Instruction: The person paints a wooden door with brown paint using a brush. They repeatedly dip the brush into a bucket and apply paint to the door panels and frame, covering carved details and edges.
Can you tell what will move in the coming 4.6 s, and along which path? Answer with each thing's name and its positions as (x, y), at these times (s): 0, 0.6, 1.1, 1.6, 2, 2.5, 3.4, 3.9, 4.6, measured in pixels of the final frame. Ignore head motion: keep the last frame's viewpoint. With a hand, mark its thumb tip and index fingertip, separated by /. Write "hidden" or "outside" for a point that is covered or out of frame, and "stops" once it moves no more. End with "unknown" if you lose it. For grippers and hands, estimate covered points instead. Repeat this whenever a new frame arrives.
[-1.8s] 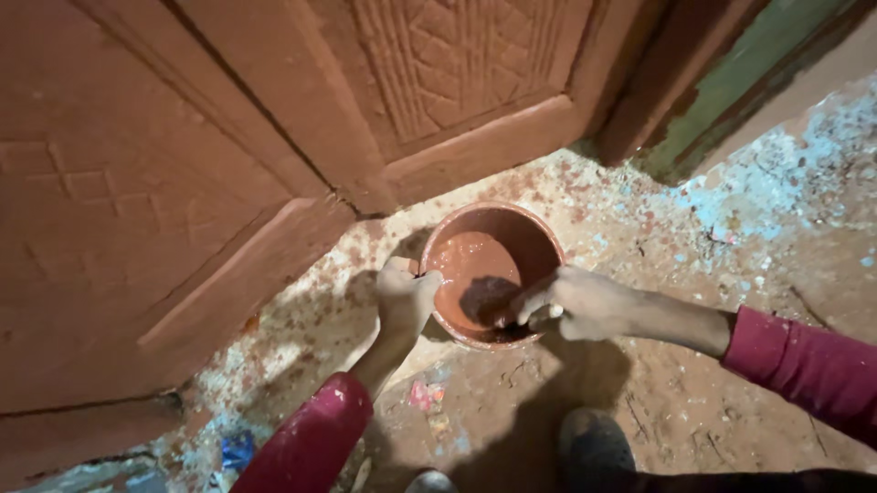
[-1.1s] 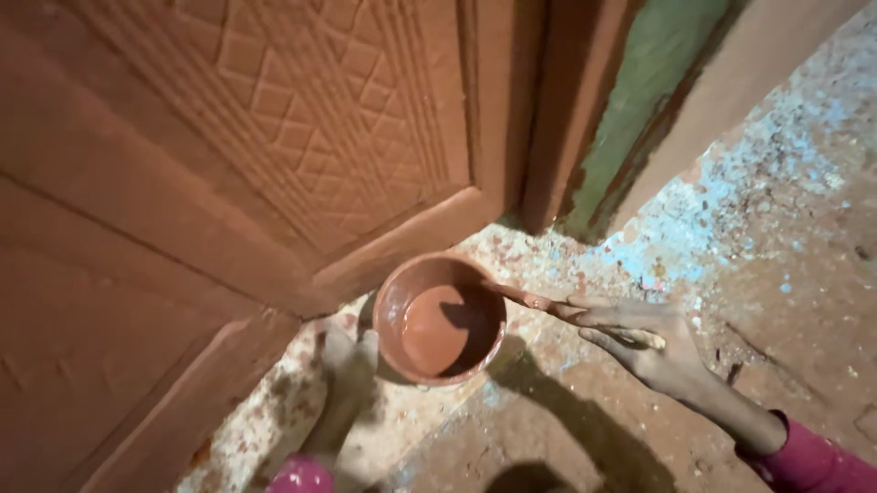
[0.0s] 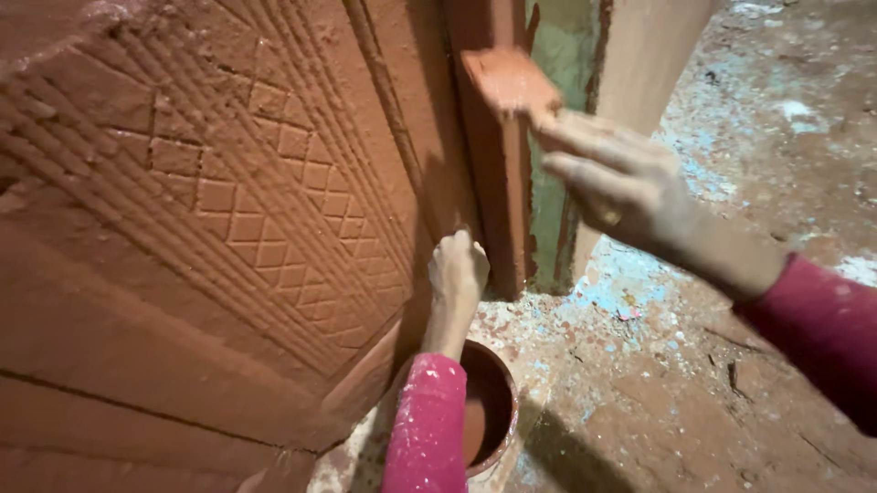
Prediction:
wooden-handled paintbrush: (537, 107) (573, 119) (560, 245) (563, 186) (566, 192) (537, 248) (507, 208) (494, 226) (504, 175)
left hand: (473, 242)/(470, 235) (506, 236)/(496, 219) (486, 245)/(477, 226) (491, 240)/(485, 224) (495, 229)/(492, 228) (461, 233)/(463, 224) (461, 224)/(447, 208) (466, 225)/(453, 211) (461, 234)/(458, 229)
right hand: (558, 161)/(543, 159) (602, 168)/(592, 160) (573, 272)/(550, 269) (579, 222)/(560, 218) (580, 224)/(564, 216) (545, 276)/(526, 261) (505, 215)/(491, 207) (507, 246)/(483, 229) (513, 207)/(499, 186)

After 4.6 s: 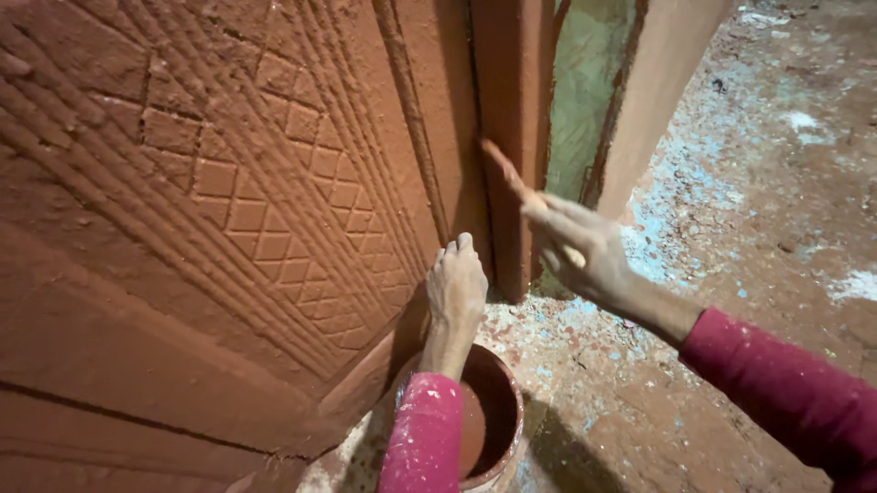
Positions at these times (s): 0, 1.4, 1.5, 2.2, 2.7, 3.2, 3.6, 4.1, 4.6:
wooden-handled paintbrush: (526, 194) (530, 258) (532, 258) (565, 223) (543, 289) (520, 301) (516, 266) (518, 261) (522, 304)
left hand: (470, 253)/(467, 246) (490, 266)/(484, 274) (495, 265)/(488, 274) (490, 278)/(492, 275) (485, 282)/(485, 281) (470, 287)/(471, 285) (466, 279)/(467, 273) (462, 282)/(464, 276) (460, 288)/(462, 285)
right hand: (533, 231)/(520, 206) (542, 290)/(522, 258) (544, 293)/(528, 258) (595, 269)/(581, 248) (566, 329)/(532, 303) (542, 325)/(513, 302) (526, 297)/(513, 269) (528, 294)/(512, 260) (520, 323)/(501, 296)

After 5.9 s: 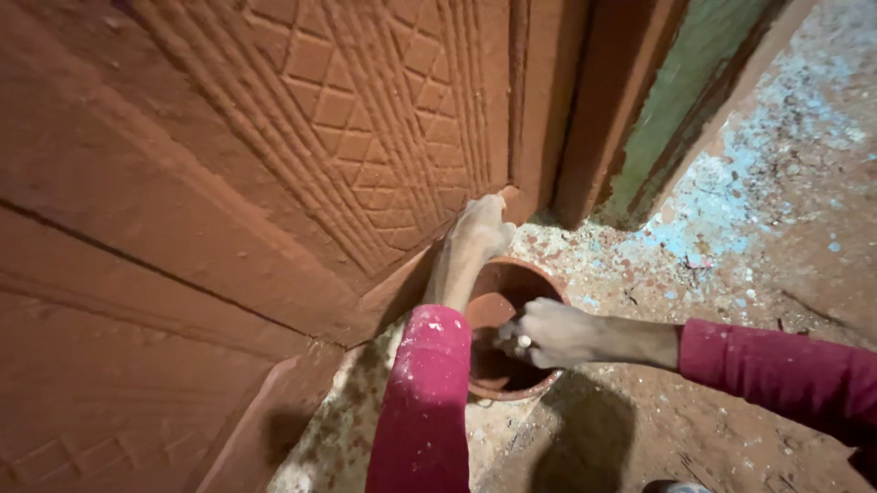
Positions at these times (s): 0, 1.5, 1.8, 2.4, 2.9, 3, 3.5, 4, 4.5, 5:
wooden-handled paintbrush: (502, 342) (722, 28) outside (679, 59) (654, 76) (619, 144) (527, 302) (508, 324) (654, 88) hidden
left hand: (507, 226)/(499, 211) (582, 59)/(561, 24) (610, 46)/(596, 11) (563, 67)/(551, 41) (538, 88)/(531, 68) (532, 99)/(527, 77) (495, 175)/(487, 152) (521, 139)/(509, 120) outside outside
right hand: (534, 350)/(515, 349) (736, 91)/(714, 59) outside (691, 95)/(652, 71) (664, 138)/(641, 87) (651, 183)/(623, 149) (537, 301)/(519, 291) (517, 330)/(504, 326) (692, 125)/(656, 80) unknown

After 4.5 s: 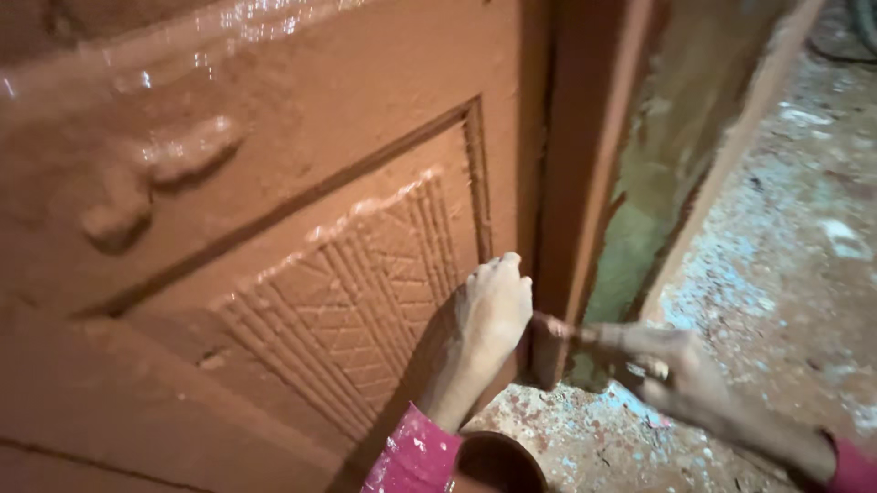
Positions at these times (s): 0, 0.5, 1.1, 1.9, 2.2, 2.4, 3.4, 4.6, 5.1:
wooden-handled paintbrush: (584, 336) (628, 83) (649, 83) (705, 1) (626, 217) (602, 250) outside (644, 158) outside
left hand: (527, 279)/(515, 273) (537, 258)/(524, 251) (530, 227)/(522, 207) (549, 189)/(536, 158) (537, 184)/(524, 150) (527, 186)/(513, 152) (498, 178)/(492, 142) (531, 152)/(518, 112) (537, 155)/(528, 116)
right hand: (613, 363)/(583, 332) (642, 163)/(636, 144) (674, 155)/(660, 132) (733, 89)/(733, 70) (644, 259)/(621, 248) (623, 275)/(596, 253) outside (671, 206)/(652, 202) (766, 10)/(751, 7)

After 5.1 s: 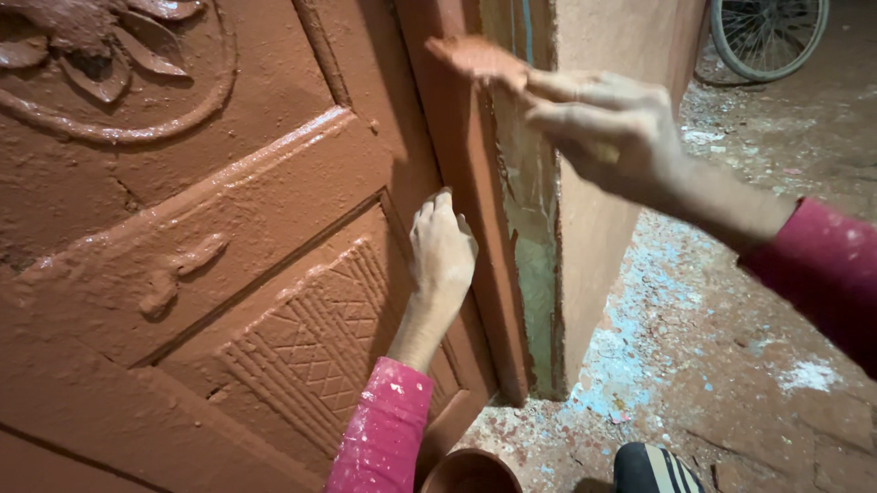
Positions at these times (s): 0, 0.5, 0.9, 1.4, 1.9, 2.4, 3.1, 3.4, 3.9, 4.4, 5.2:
wooden-handled paintbrush: (515, 79) (531, 244) (522, 149) (521, 243) (509, 250) (488, 112) (488, 426) outside outside outside (523, 412)
left hand: (455, 218)/(445, 190) (456, 221)/(444, 193) (460, 226)/(451, 201) (454, 246)/(446, 216) (453, 257)/(435, 213) (452, 268)/(428, 212) (424, 472)/(419, 456) outside outside outside unknown
right hand: (548, 125)/(541, 123) (545, 265)/(534, 268) (549, 190)/(538, 190) (546, 260)/(527, 267) (547, 303)/(515, 282) (509, 160)/(502, 150) (509, 440)/(493, 423) outside outside outside (561, 414)/(543, 403)

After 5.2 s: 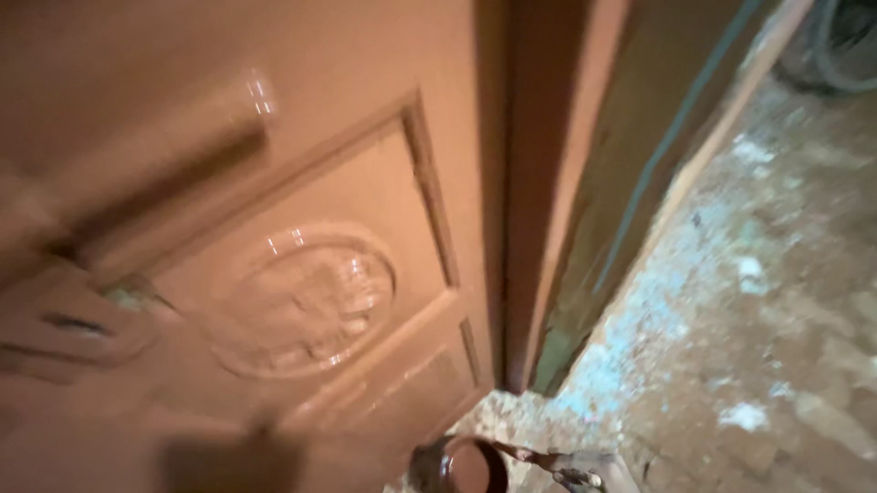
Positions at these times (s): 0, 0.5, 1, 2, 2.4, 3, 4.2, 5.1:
wooden-handled paintbrush: (537, 459) (652, 209) hidden hidden outside (643, 36) outside (649, 90)
right hand: (565, 468)/(553, 457) (705, 277)/(676, 249) unknown

